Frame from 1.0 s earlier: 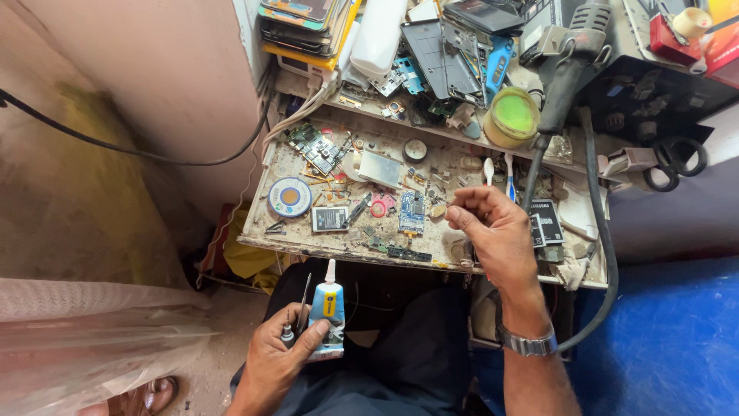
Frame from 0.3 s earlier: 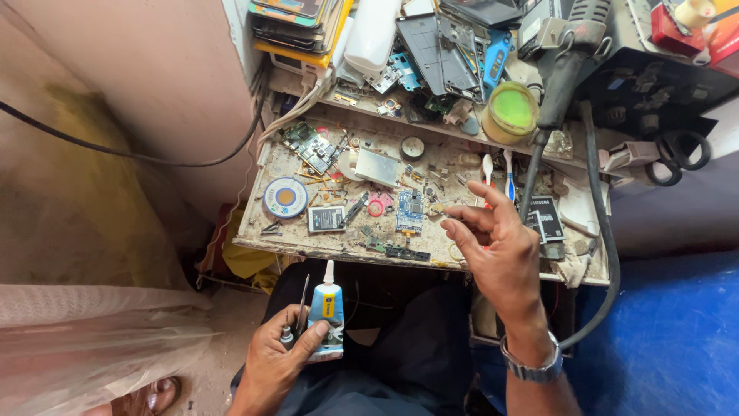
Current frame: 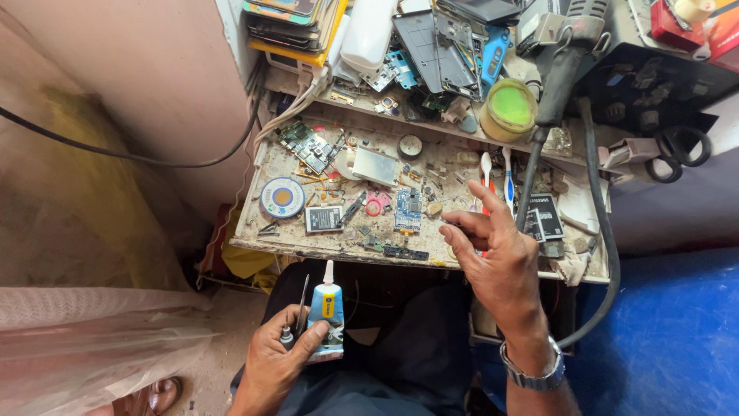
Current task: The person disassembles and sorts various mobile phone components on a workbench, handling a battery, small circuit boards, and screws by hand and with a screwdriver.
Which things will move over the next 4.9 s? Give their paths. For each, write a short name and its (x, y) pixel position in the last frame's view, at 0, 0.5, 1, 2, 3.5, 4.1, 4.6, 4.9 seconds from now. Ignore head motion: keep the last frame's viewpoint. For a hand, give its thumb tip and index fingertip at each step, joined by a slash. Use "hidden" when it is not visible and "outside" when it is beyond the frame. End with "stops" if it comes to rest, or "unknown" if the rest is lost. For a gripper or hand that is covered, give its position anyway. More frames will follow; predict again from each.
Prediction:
blue glue tube bunched with its cap and a thin metal tool: (327, 314) (322, 315) (301, 315) (307, 316) stops
left hand: (323, 327)/(325, 327) (317, 327)/(319, 328) (299, 327)/(302, 329) (303, 328)/(307, 327) stops
right hand: (445, 229)/(472, 184) (432, 227)/(457, 179) (313, 182)/(312, 140) (442, 203)/(443, 197) (446, 198)/(448, 193) (440, 196)/(442, 189) (439, 195)/(439, 186) (442, 196)/(438, 184)

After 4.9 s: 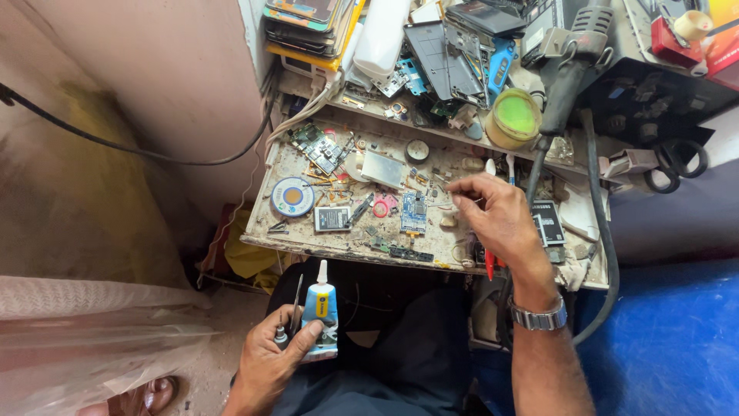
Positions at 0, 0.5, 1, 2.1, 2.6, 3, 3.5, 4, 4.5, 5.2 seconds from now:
blue glue tube bunched with its cap and a thin metal tool: (320, 314) (318, 315) (318, 315) (319, 314) (319, 307) (318, 307) (322, 308) (333, 279) (367, 214) (379, 204)
left hand: (316, 327)/(319, 328) (315, 327)/(318, 329) (315, 326)/(317, 332) (317, 323)/(317, 329) (314, 320)/(320, 315) (314, 319)/(320, 315) (318, 321)/(322, 319) (330, 292)/(332, 290) (361, 225)/(353, 222) (371, 208)/(355, 204)
right hand: (456, 199)/(452, 187) (471, 185)/(467, 178) (470, 189)/(462, 183) (463, 199)/(458, 178) (463, 199)/(459, 189) (465, 194)/(467, 186) (474, 181)/(468, 174) (454, 165)/(457, 160) (459, 162)/(463, 162) (463, 183)/(464, 172)

